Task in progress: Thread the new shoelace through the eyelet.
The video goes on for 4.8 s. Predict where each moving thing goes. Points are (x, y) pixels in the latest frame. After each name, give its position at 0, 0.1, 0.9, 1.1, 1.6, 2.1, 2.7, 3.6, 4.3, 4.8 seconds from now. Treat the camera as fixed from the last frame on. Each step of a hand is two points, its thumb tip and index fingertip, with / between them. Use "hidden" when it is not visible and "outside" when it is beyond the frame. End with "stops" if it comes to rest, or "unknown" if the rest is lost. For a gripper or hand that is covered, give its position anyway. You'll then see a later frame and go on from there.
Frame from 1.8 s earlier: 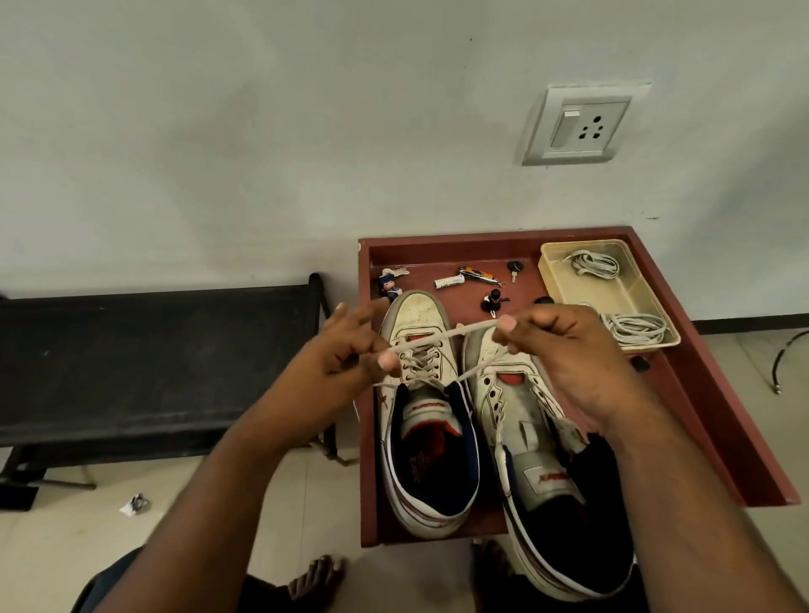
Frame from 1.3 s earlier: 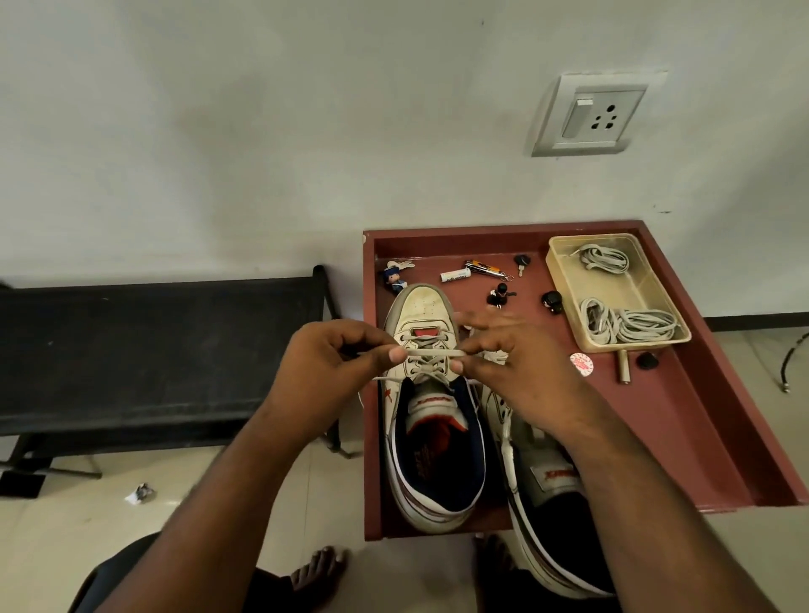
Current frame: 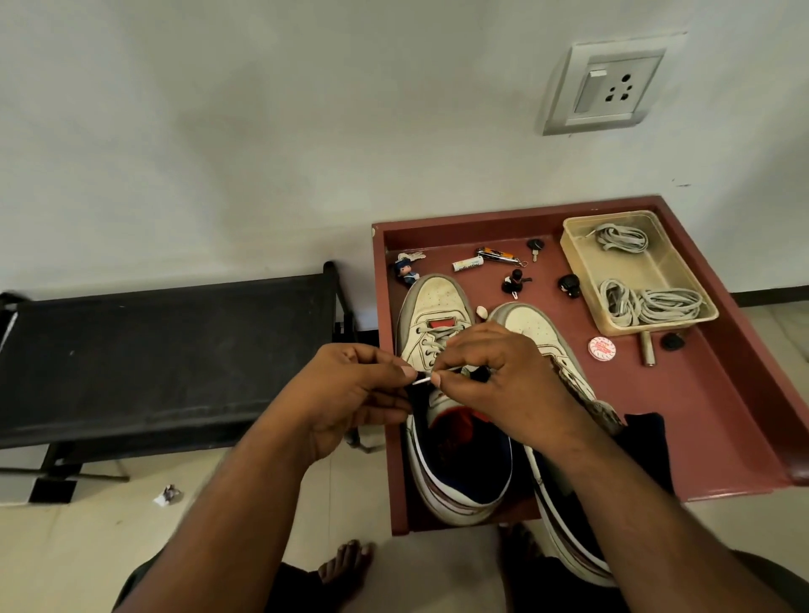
white shoelace: (436, 358) (436, 355) (441, 356) (439, 353) (423, 365) (424, 369) (435, 359) (429, 342) (446, 353) (451, 349)
left hand: (411, 375)/(413, 374) (414, 375)/(417, 374) (417, 372)/(420, 370) (413, 367)/(419, 363) (344, 448)/(346, 440) (355, 449)/(349, 452) (399, 365)/(402, 395) (348, 309)/(359, 311) (447, 360)/(446, 318) (477, 355)/(477, 324)
right hand: (431, 378)/(428, 374) (430, 375)/(427, 372) (439, 376)/(437, 378) (427, 373)/(427, 380) (448, 376)/(427, 362) (476, 388)/(445, 342) (470, 392)/(454, 362) (480, 332)/(483, 365) (470, 361)/(476, 362) (453, 355)/(470, 370)

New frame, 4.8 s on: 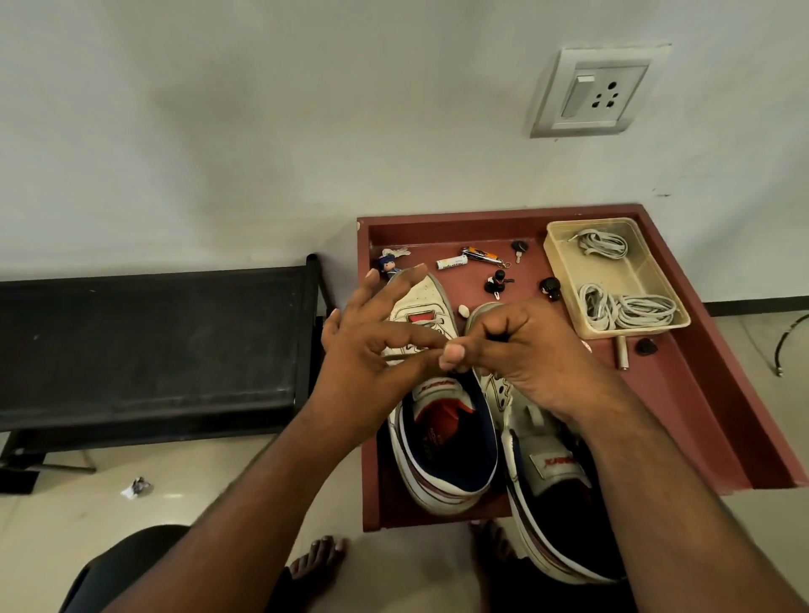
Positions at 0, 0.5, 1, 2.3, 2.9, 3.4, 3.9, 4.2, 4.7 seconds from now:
white shoelace: (432, 344) (428, 355) (435, 340) (433, 341) (442, 358) (433, 357) (429, 352) (432, 353) (431, 359)
left hand: (458, 351)/(460, 320) (435, 381)/(443, 372) (464, 389)/(471, 378) (457, 380)/(464, 375) (456, 380)/(455, 323) (452, 379)/(446, 311) (381, 368)/(385, 425) (398, 357)/(413, 363) (331, 315)/(352, 311)
right hand: (434, 349)/(451, 365) (474, 381)/(464, 352) (468, 380)/(464, 355) (476, 369)/(467, 360) (513, 375)/(501, 352) (485, 376)/(469, 349) (472, 357)/(494, 403) (476, 356)/(481, 379) (535, 287)/(529, 291)

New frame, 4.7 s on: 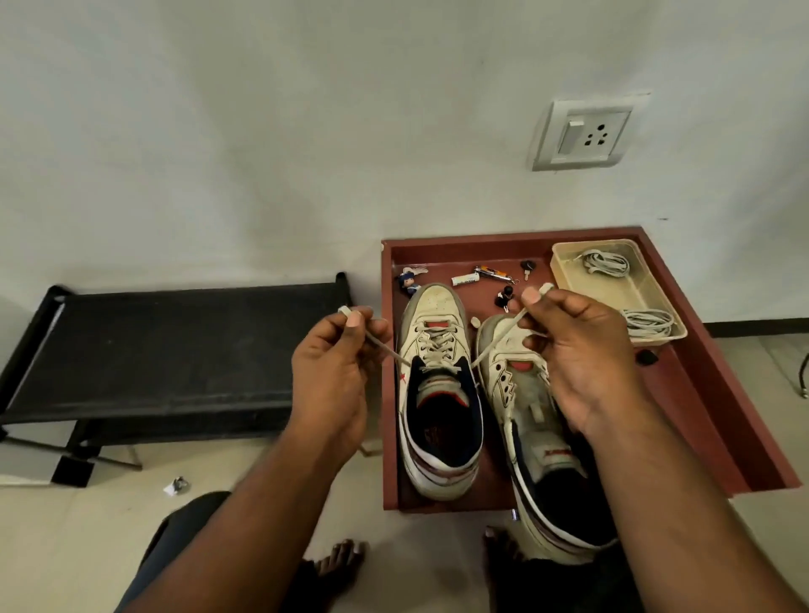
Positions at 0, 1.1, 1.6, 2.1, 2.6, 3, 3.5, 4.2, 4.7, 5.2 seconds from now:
white shoelace: (437, 354) (447, 312) (448, 314) (427, 371) (372, 383) (409, 360) (434, 322) (437, 329) (440, 332) (455, 362)
left hand: (357, 318)/(374, 315) (442, 84)/(446, 68) (443, 55)/(451, 46) (421, 132)/(413, 117) (327, 248)/(333, 242) (297, 239)/(304, 234) (399, 76)/(405, 54) (492, 118)/(460, 71) (402, 170)/(402, 141) (474, 315)/(472, 302)
right hand: (522, 296)/(518, 299) (436, 74)/(423, 157) (466, 96)/(438, 81) (467, 133)/(468, 91) (392, 353)/(410, 363) (397, 287)/(391, 289) (435, 101)/(425, 47) (455, 116)/(435, 68) (453, 167)/(432, 165) (465, 307)/(459, 303)

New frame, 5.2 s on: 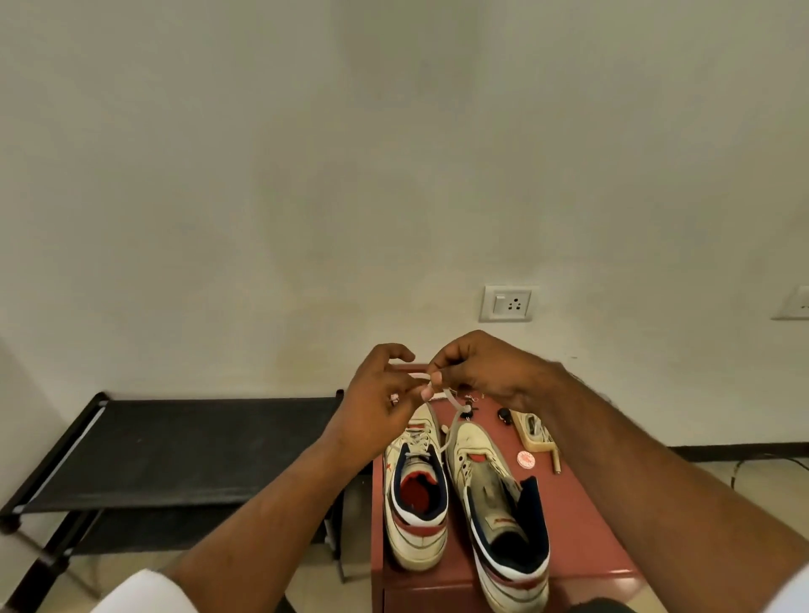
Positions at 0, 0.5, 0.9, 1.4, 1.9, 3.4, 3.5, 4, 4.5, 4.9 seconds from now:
white shoelace: (426, 417) (414, 454) (414, 449) (414, 442) (415, 440) (420, 404) (421, 401) (422, 392) (417, 423) (425, 432)
left hand: (434, 390)/(434, 386) (335, 460)/(316, 436) (369, 459)/(374, 458) (378, 428)/(372, 445) (397, 437)/(402, 450) (423, 320)/(426, 325) (426, 319)/(425, 323) (430, 303)/(430, 303) (421, 435)/(405, 394) (412, 440)/(422, 432)
right hand: (430, 387)/(428, 386) (500, 447)/(496, 421) (477, 445)/(471, 437) (444, 439)/(438, 439) (447, 430)/(441, 437) (425, 341)/(418, 346) (425, 336)/(418, 342) (417, 358)/(411, 364) (420, 405)/(416, 410) (445, 414)/(445, 399)

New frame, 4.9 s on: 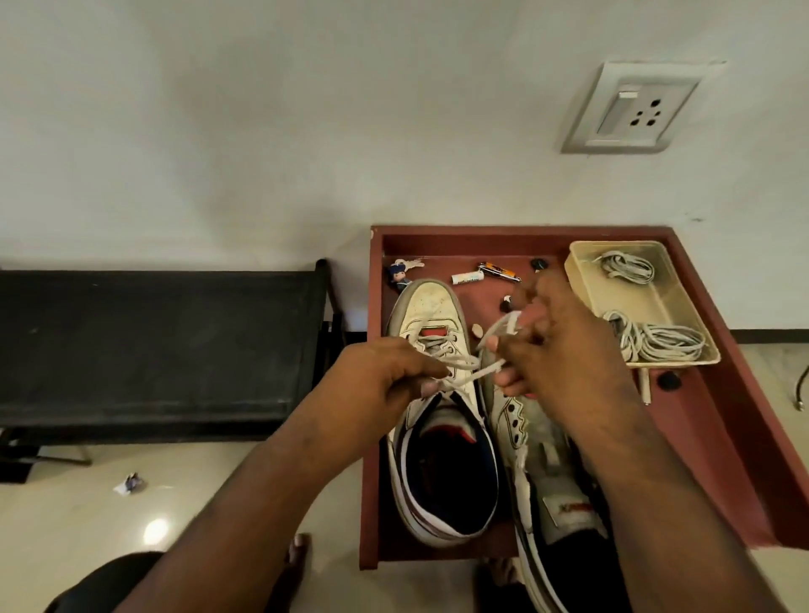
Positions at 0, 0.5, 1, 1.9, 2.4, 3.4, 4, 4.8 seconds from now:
white sneaker with grey tongue: (550, 480) (550, 480) (550, 480) (550, 480) (550, 480) (550, 480) (550, 480) (575, 510)
white shoelace: (455, 369) (437, 376) (440, 359) (440, 358) (434, 363) (437, 376) (438, 373) (434, 365)
left hand: (430, 382)/(450, 367) (409, 328)/(418, 365) (421, 345)/(438, 334) (438, 359)/(433, 345) (425, 336)/(427, 339) (416, 398)/(382, 418) (430, 398)/(398, 361) (551, 388)/(569, 330)
right hand: (494, 338)/(500, 314) (469, 372)/(474, 384) (456, 366)/(437, 340) (449, 372)/(448, 334) (432, 378)/(452, 367) (478, 371)/(496, 363) (525, 386)/(534, 370) (615, 410)/(636, 458)

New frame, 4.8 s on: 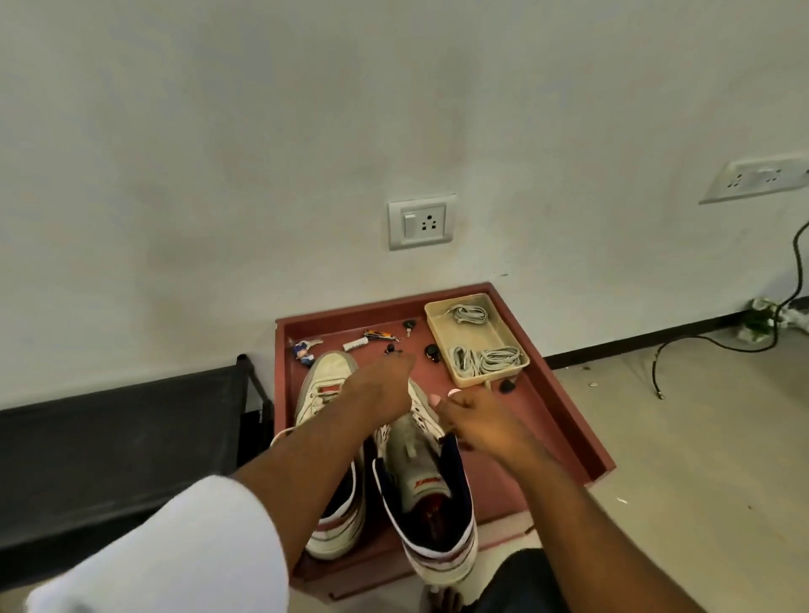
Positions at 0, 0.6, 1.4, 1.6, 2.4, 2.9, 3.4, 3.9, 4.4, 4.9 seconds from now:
white shoelace: (468, 313) (458, 315) (379, 413) (340, 477) (335, 515) (417, 361) (366, 362) (395, 364) (399, 366) (402, 365)
left hand: (396, 399)/(408, 360) (406, 395)/(401, 378) (358, 426)/(380, 418) (360, 551)/(363, 509) (298, 366)/(306, 379) (312, 366)/(318, 372) (358, 344)/(361, 341) (384, 404)/(392, 389) (371, 405)/(373, 406) (375, 414)/(377, 411)
right hand: (425, 400)/(447, 428) (467, 316)/(463, 309) (385, 436)/(370, 406) (347, 508)/(336, 472) (317, 449)/(309, 459) (462, 347)/(463, 349) (374, 396)/(378, 397) (380, 409)/(384, 407) (390, 430)/(385, 420) (388, 426)/(385, 416)

